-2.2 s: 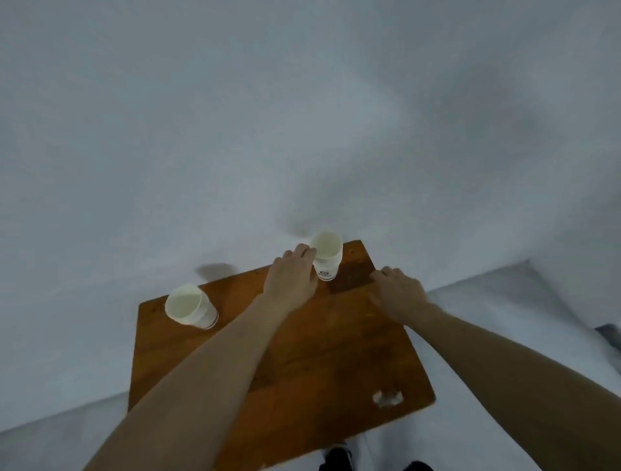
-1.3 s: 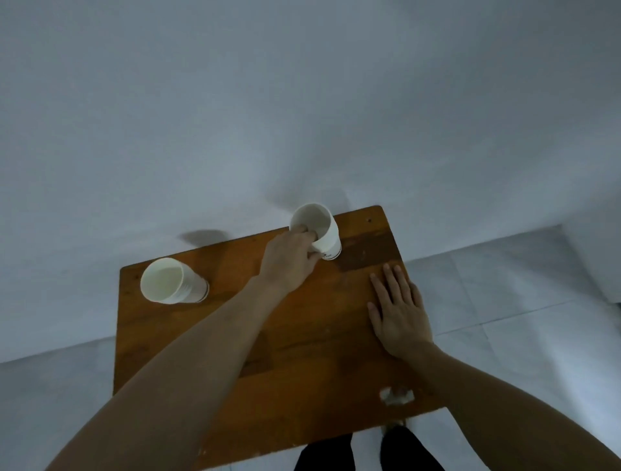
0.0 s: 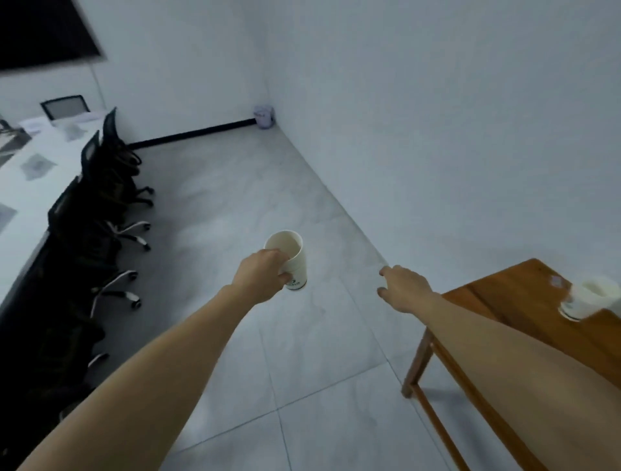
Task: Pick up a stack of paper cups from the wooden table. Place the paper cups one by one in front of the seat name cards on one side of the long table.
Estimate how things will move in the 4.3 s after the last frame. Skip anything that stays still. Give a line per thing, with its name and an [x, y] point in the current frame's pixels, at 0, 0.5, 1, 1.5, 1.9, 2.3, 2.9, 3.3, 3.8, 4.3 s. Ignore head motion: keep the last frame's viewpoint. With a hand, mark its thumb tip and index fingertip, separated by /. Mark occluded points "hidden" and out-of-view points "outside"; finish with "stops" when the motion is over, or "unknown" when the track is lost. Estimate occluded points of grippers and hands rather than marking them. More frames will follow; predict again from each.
stack of white paper cups: [288, 259] [137, 253] [52, 229] outside outside outside outside outside outside outside
left hand: [289, 273]/[283, 263] [142, 264]/[136, 258] [53, 237]/[50, 239] outside outside outside outside outside outside outside
right hand: [378, 287]/[382, 271] [226, 251]/[228, 239] [98, 239]/[94, 232] outside outside outside outside outside outside outside

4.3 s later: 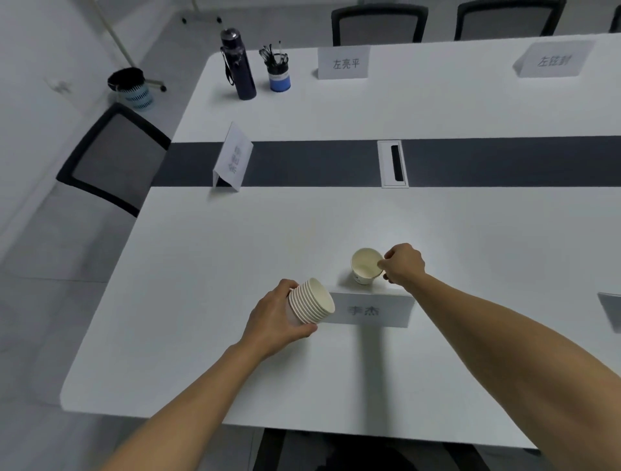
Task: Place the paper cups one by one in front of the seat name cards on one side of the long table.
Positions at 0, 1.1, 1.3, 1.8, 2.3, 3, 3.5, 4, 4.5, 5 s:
stack of white paper cups: [309, 302] outside outside outside outside outside outside outside outside outside
left hand: [316, 326]/[300, 290] outside outside outside outside outside outside outside outside outside
right hand: [385, 266]/[385, 264] outside outside outside outside outside outside outside outside outside

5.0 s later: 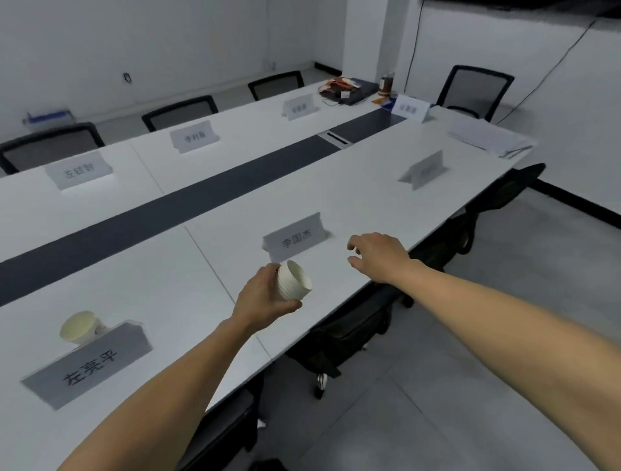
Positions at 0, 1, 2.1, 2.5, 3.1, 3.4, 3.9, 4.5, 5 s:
stack of white paper cups: [292, 281] [301, 196] [278, 223] [284, 232] [327, 181] [394, 161] [487, 156] [459, 129] [438, 121]
white paper cup: hidden hidden [277, 197] [287, 218] stops
left hand: [300, 304]/[284, 271] [313, 208]/[292, 188] [294, 227]/[268, 221] [300, 235]/[273, 229] [345, 183]/[317, 181] [409, 170]/[384, 154] [498, 169]/[478, 153] [463, 142]/[451, 126] [447, 130]/[434, 116]
right hand: [350, 254]/[350, 244] [309, 183]/[311, 184] [287, 186]/[288, 185] [294, 209]/[298, 208] [366, 176]/[365, 173] [443, 167]/[442, 163] [541, 160]/[538, 157] [480, 119]/[476, 120] [440, 114]/[438, 115]

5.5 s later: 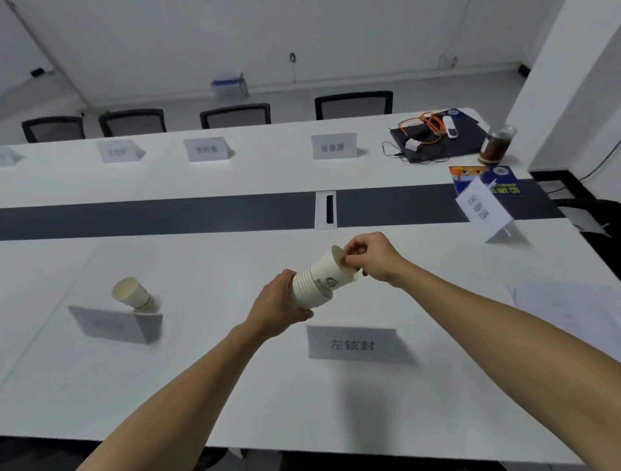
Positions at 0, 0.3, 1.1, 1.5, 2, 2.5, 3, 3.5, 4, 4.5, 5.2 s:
stack of white paper cups: [310, 288] [306, 314] [324, 337] [485, 383] outside outside outside outside [607, 211] [559, 224] [520, 239]
white paper cup: [335, 268] [357, 282] [353, 302] stops
left hand: [312, 314]/[302, 282] [310, 343]/[298, 308] [322, 368]/[316, 327] [472, 419]/[473, 362] outside outside outside outside outside/[594, 211] [587, 235]/[552, 226] [545, 246]/[512, 244]
right hand: [347, 260]/[346, 258] [374, 277]/[372, 274] [399, 310]/[407, 305] [599, 399]/[604, 383] outside outside outside outside [601, 183]/[590, 182] [552, 214]/[546, 212] [487, 178]/[484, 180]

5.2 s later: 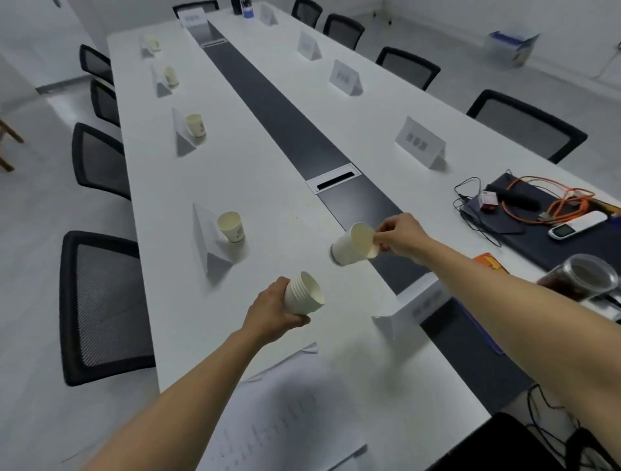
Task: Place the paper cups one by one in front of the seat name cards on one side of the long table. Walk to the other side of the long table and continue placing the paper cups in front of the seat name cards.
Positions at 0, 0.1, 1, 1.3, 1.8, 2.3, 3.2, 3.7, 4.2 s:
stack of white paper cups: [304, 293] [307, 299] [253, 327] [89, 440] outside outside outside outside outside
white paper cup: [354, 245] [380, 251] [390, 297] [390, 297] hidden hidden hidden hidden hidden
left hand: [310, 320]/[296, 289] [313, 325]/[300, 294] [266, 353]/[245, 323] outside/[78, 435] outside outside outside outside outside
right hand: [378, 241]/[378, 242] [399, 248]/[400, 249] [355, 264]/[362, 265] [220, 327]/[229, 315] outside outside outside outside outside

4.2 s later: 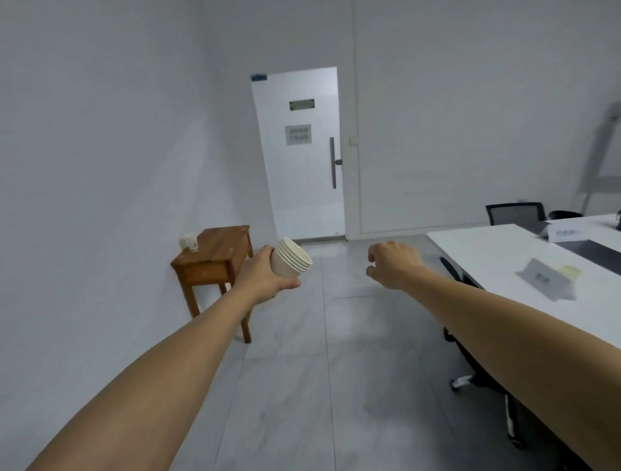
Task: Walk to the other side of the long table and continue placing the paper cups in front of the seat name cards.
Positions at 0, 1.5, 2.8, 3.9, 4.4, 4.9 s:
stack of white paper cups: [290, 259] [348, 166] [450, 157] [553, 166] [573, 183] [570, 197]
left hand: [303, 280]/[283, 254] [350, 172]/[346, 167] [447, 162]/[449, 158] [542, 170]/[554, 166] [559, 184]/[574, 182] [558, 197]/[571, 198]
right hand: [373, 266]/[376, 261] [370, 171]/[374, 169] [465, 160]/[469, 160] [554, 168]/[554, 167] [576, 185]/[577, 186] [593, 216]/[592, 215]

